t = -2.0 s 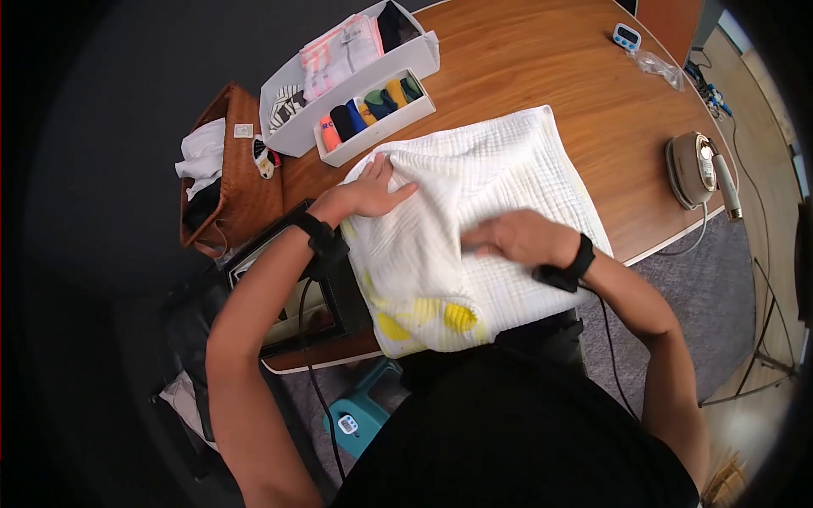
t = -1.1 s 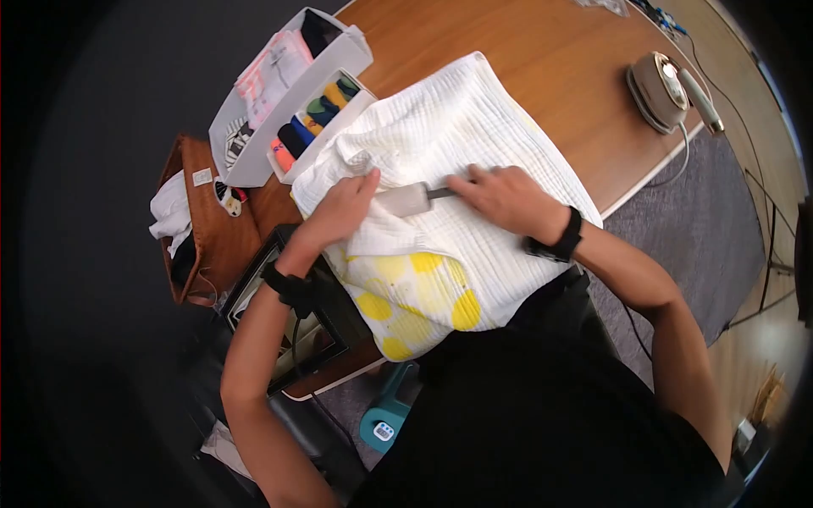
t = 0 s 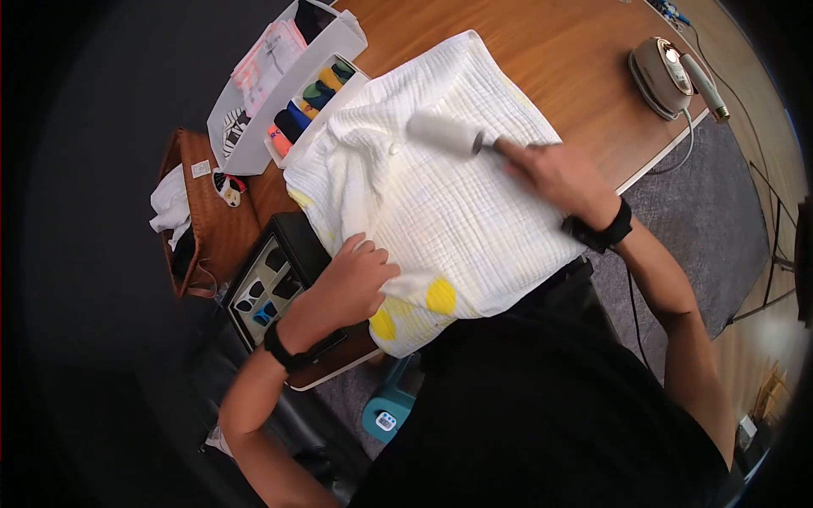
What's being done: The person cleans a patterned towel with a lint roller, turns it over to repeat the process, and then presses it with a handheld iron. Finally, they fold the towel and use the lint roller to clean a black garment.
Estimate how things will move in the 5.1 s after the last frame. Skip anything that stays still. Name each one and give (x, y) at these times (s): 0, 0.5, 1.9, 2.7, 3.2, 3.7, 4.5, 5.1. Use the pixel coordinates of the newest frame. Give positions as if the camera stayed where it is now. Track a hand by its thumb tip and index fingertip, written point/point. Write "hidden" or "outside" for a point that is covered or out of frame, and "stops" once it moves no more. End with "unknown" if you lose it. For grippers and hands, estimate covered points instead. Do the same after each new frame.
white towel with lemon pattern: (432, 193) (430, 195) (444, 197) (445, 190) (443, 196) (436, 193) (436, 187) (410, 179)
lint roller with gray handle: (465, 140) (440, 270) (542, 229) (587, 204) (591, 128) (510, 136) (565, 229) (573, 93)
left hand: (375, 291)/(389, 269) (355, 317)/(376, 308) (334, 274)/(347, 262) (422, 295)/(428, 266) (460, 231)/(462, 223) (482, 281)/(527, 257) (472, 285)/(505, 250) (227, 129)/(191, 120)
right hand: (514, 168)/(502, 144) (480, 244)/(465, 233) (597, 231)/(588, 207) (633, 216)/(627, 198) (636, 164)/(636, 154) (574, 176)/(577, 156) (609, 236)/(607, 216) (604, 131)/(618, 134)

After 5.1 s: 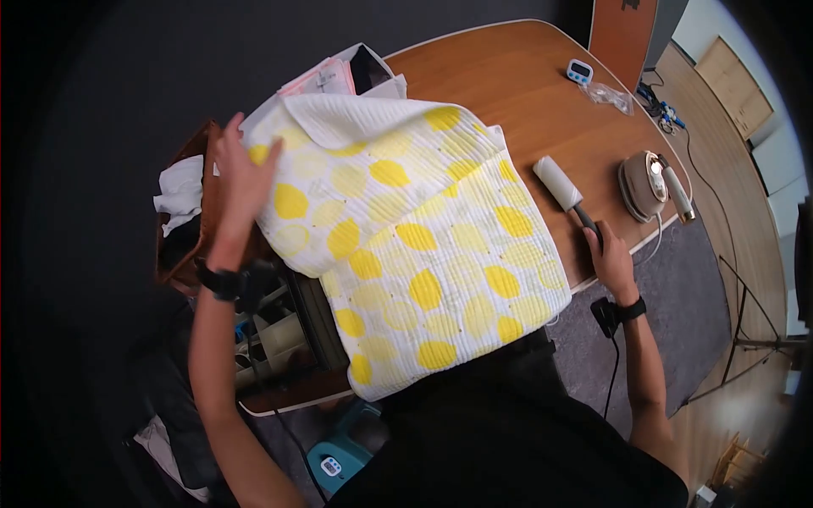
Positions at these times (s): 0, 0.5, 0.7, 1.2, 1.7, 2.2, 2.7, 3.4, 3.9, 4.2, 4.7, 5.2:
white towel with lemon pattern: (413, 244) (402, 231) (399, 239) (399, 239) (399, 239) (395, 228) (407, 243) (402, 247) (420, 245) (446, 266) (429, 271) (434, 274)
lint roller with gray handle: (568, 197) (393, 264) (425, 222) (477, 237) (506, 197) (509, 176) (340, 266) (399, 186) (399, 186) (399, 186) (444, 197) (317, 254)
left hand: (280, 144)/(250, 120) (430, 345)/(411, 304) (436, 353)/(413, 318) (450, 380)/(444, 345) (419, 350)/(398, 317) (450, 346)/(416, 305) (413, 330)/(394, 300) (367, 317)/(335, 309) (371, 321)/(361, 310) (368, 319)/(372, 313) (365, 318)/(364, 318) (370, 322)/(374, 322)
right hand: (586, 230)/(597, 233) (473, 268)/(476, 248) (500, 242)/(505, 227) (538, 271)/(554, 268) (563, 221)/(582, 231) (564, 204)/(580, 208) (471, 273)/(487, 264) (494, 166)/(516, 145) (509, 168)/(509, 163) (564, 221)/(572, 226) (573, 177)/(586, 182) (482, 228)/(499, 223)

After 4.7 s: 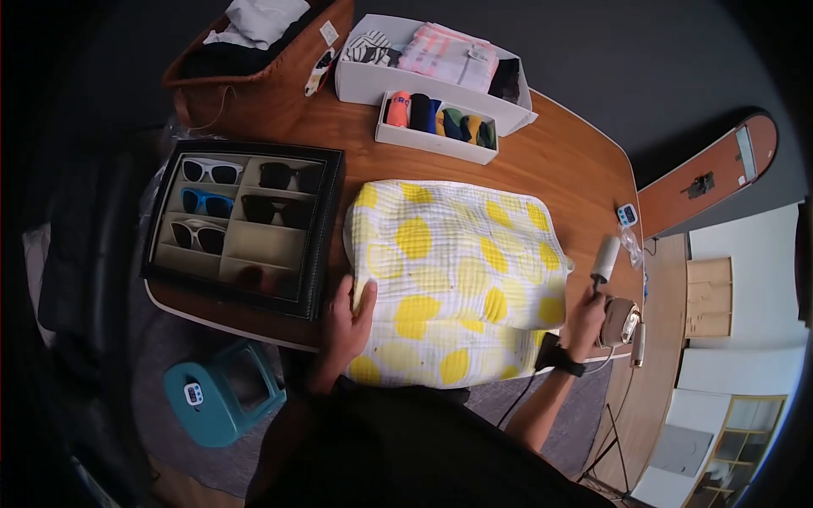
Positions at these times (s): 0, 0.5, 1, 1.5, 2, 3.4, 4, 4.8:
white towel with lemon pattern: (453, 282) (453, 286) (451, 287) (452, 285) (461, 286) (476, 286) (477, 260) (469, 266)
lint roller with gray handle: (602, 271) (521, 239) (558, 223) (540, 211) (623, 260) (655, 305) (596, 234) (493, 298)
left hand: (373, 286)/(366, 285) (374, 293)/(371, 293) (375, 296)/(372, 290) (379, 295)/(374, 295) (370, 296)/(372, 296) (381, 302)/(394, 284) (415, 309)/(404, 264) (411, 326)/(387, 277)
right hand: (587, 287)/(590, 295) (507, 276)/(518, 280) (544, 249)/(551, 261) (528, 242)/(535, 252) (579, 292)/(581, 306) (568, 322)/(568, 312) (526, 273)/(528, 276) (480, 327)/(492, 321)

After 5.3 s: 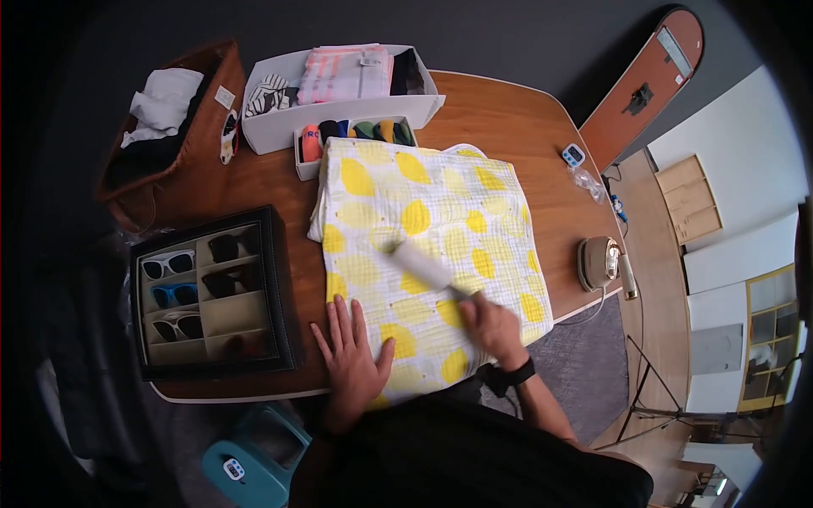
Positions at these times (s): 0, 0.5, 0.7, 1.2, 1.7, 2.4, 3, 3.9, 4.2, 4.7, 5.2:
white towel with lemon pattern: (429, 267) (426, 266) (428, 267) (429, 272) (431, 273) (437, 272) (443, 256) (456, 247) stops
lint roller with gray handle: (438, 276) (402, 226) (447, 202) (445, 254) (476, 294) (547, 240) (485, 164) (551, 282) (511, 253) (529, 180) (504, 348)
left hand: (389, 340)/(351, 304) (392, 342)/(367, 303) (393, 342)/(366, 304) (390, 340)/(353, 303) (385, 341)/(349, 303) (383, 330)/(353, 293) (432, 243)/(446, 212) (432, 238)/(436, 203) (430, 246)/(424, 206) (453, 322)/(432, 270) (467, 252)/(473, 216)
right hand: (464, 304)/(475, 302) (417, 266)/(433, 268) (467, 234)/(480, 235) (473, 280)/(483, 280) (494, 335)/(509, 333) (547, 281)/(553, 292) (503, 192)/(506, 180) (552, 314)/(558, 323) (526, 280)/(539, 275) (538, 212)/(536, 218) (533, 355)/(536, 345)

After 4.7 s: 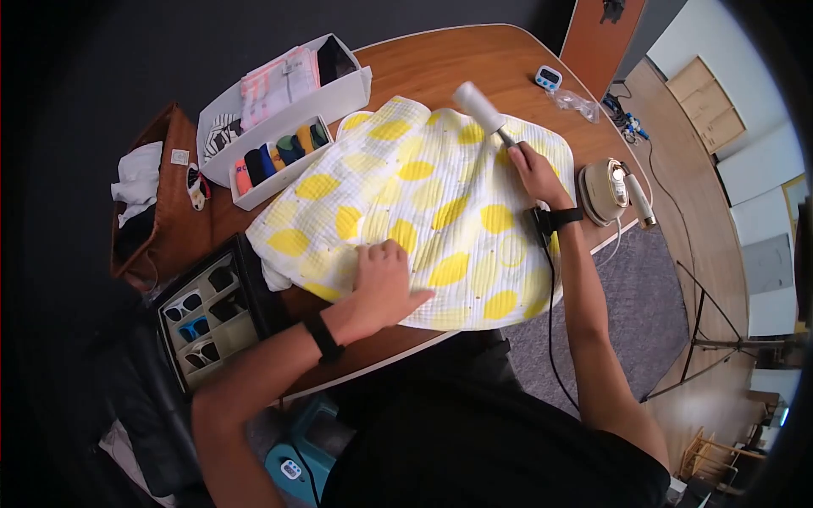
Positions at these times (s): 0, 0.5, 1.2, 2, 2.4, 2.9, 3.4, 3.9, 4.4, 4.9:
white towel with lemon pattern: (419, 218) (426, 215) (409, 213) (403, 217) (404, 219) (405, 219) (402, 217) (392, 220) (389, 216) (388, 214)
lint roller with gray handle: (489, 119) (501, 313) (535, 194) (500, 170) (503, 232) (564, 201) (549, 179) (493, 256) (518, 239) (565, 226)
left hand: (431, 297)/(401, 247) (439, 216)/(439, 177) (392, 219)/(395, 187) (389, 256)/(376, 204) (388, 256)/(376, 204) (395, 248)/(406, 206) (417, 309)/(418, 232) (397, 286)/(393, 204) (395, 285)/(392, 203) (390, 291)/(392, 205)
right hand: (510, 151)/(514, 158) (534, 317)/(540, 304) (553, 230)/(563, 227) (529, 193)/(540, 195) (538, 245)/(546, 238) (581, 241)/(589, 240) (563, 217)/(574, 223) (522, 293)/(535, 288) (541, 287)/(550, 284) (573, 272)/(578, 279)

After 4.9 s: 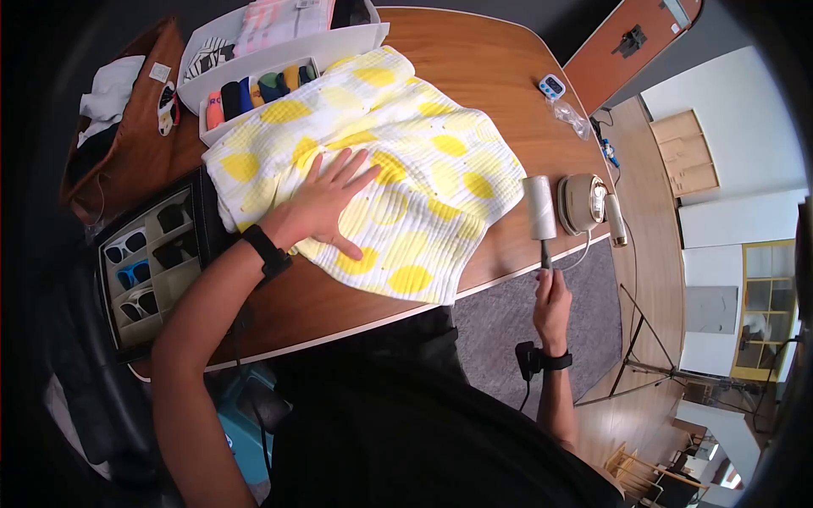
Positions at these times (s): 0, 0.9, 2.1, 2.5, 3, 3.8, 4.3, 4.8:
white towel with lemon pattern: (368, 175) (368, 188) (334, 185) (341, 181) (338, 178) (342, 181) (342, 177) (358, 209)
lint roller with gray handle: (542, 226) (541, 211) (492, 130) (404, 256) (391, 264) (519, 160) (474, 168) (519, 189)
left hand: (355, 258)/(376, 167) (380, 309)/(420, 279) (297, 265)/(314, 256) (289, 265)/(313, 252) (289, 266)/(311, 253) (285, 270)/(291, 256) (363, 322)/(358, 290) (317, 320)/(320, 302)
right hand: (543, 272)/(545, 279) (544, 249)/(547, 257) (489, 189)/(483, 191) (444, 271)/(452, 257) (434, 264)/(437, 244) (524, 201)/(530, 192) (496, 173)/(482, 150) (539, 215)/(529, 206)

